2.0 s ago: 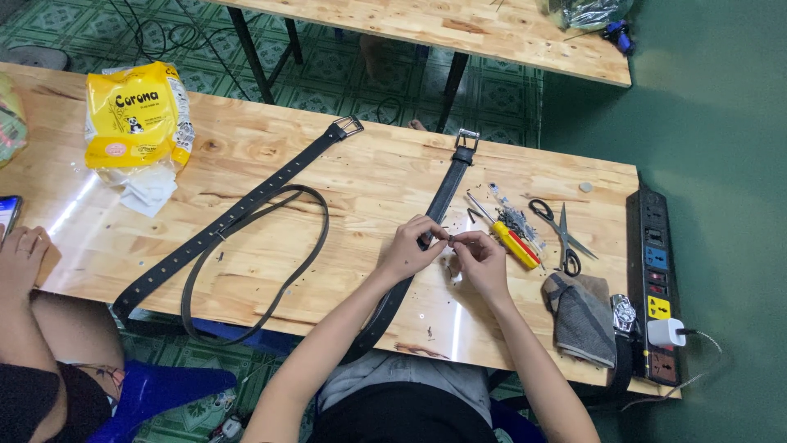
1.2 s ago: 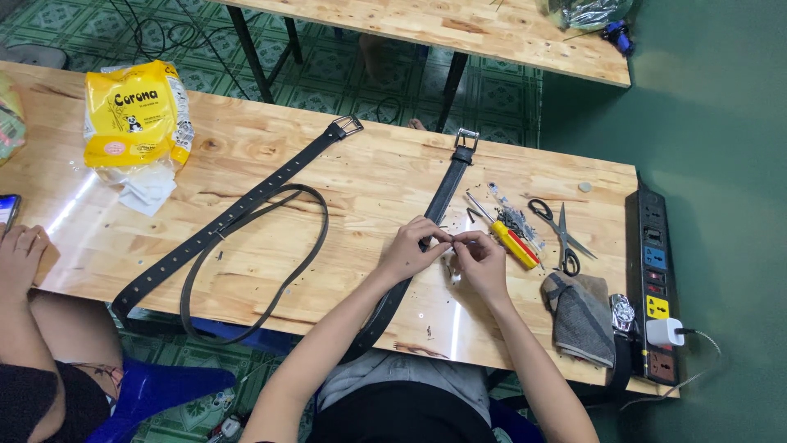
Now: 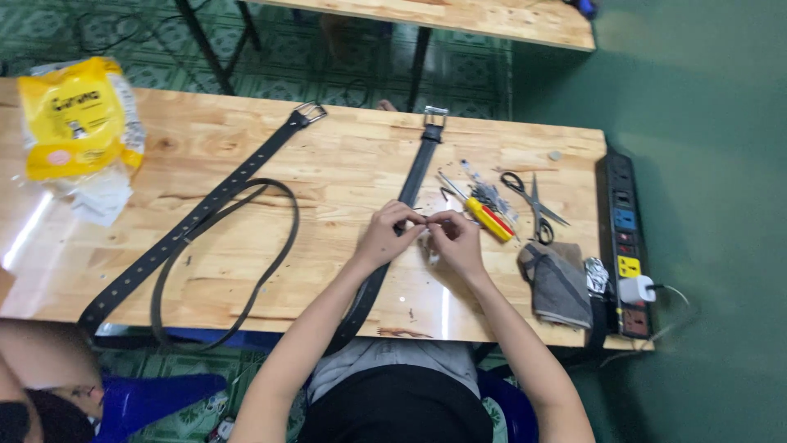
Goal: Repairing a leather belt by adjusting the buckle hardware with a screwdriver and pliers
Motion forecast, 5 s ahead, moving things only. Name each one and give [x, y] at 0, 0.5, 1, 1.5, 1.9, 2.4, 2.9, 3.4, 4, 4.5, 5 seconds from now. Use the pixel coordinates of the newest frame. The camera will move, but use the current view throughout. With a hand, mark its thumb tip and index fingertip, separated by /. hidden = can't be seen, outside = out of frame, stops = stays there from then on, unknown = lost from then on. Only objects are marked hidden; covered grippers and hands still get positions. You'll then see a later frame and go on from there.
left hand: [423, 225]/[425, 223] [427, 227]/[426, 222] [427, 225]/[427, 224] [425, 225]/[425, 227] [424, 220]/[422, 224] [425, 225]/[427, 225] [415, 212]/[416, 212] [425, 230]/[418, 206] [421, 218]/[422, 221] [426, 222]/[424, 221] [427, 224]/[420, 229]
right hand: [430, 227]/[428, 220] [430, 227]/[427, 219] [429, 228]/[431, 220] [428, 230]/[428, 220] [430, 226]/[433, 214] [433, 230]/[438, 212] [439, 224]/[444, 206] [440, 220]/[445, 210] [427, 228]/[434, 215] [429, 227]/[437, 213] [424, 229]/[430, 210]

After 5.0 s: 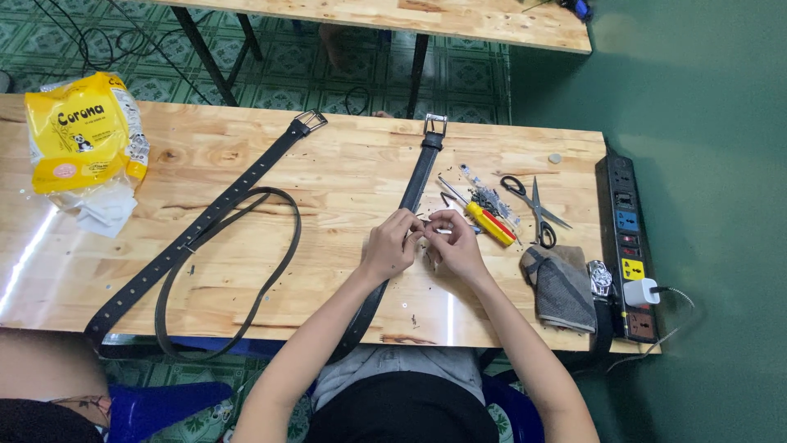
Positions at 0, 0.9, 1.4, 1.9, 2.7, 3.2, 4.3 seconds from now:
blue-handled pliers: [448, 232] [448, 232] [448, 232] [448, 232] hidden hidden [433, 237]
left hand: [428, 229]/[421, 235] [428, 232]/[419, 238] [418, 226]/[414, 235] [422, 226]/[418, 230] [416, 225]/[415, 233] [414, 218]/[409, 223] [415, 232]/[419, 224]
right hand: [426, 235]/[431, 216] [430, 230]/[424, 216] [429, 232]/[425, 219] [426, 230]/[421, 229] [424, 236]/[425, 235] [424, 237]/[427, 232] [434, 227]/[440, 230]

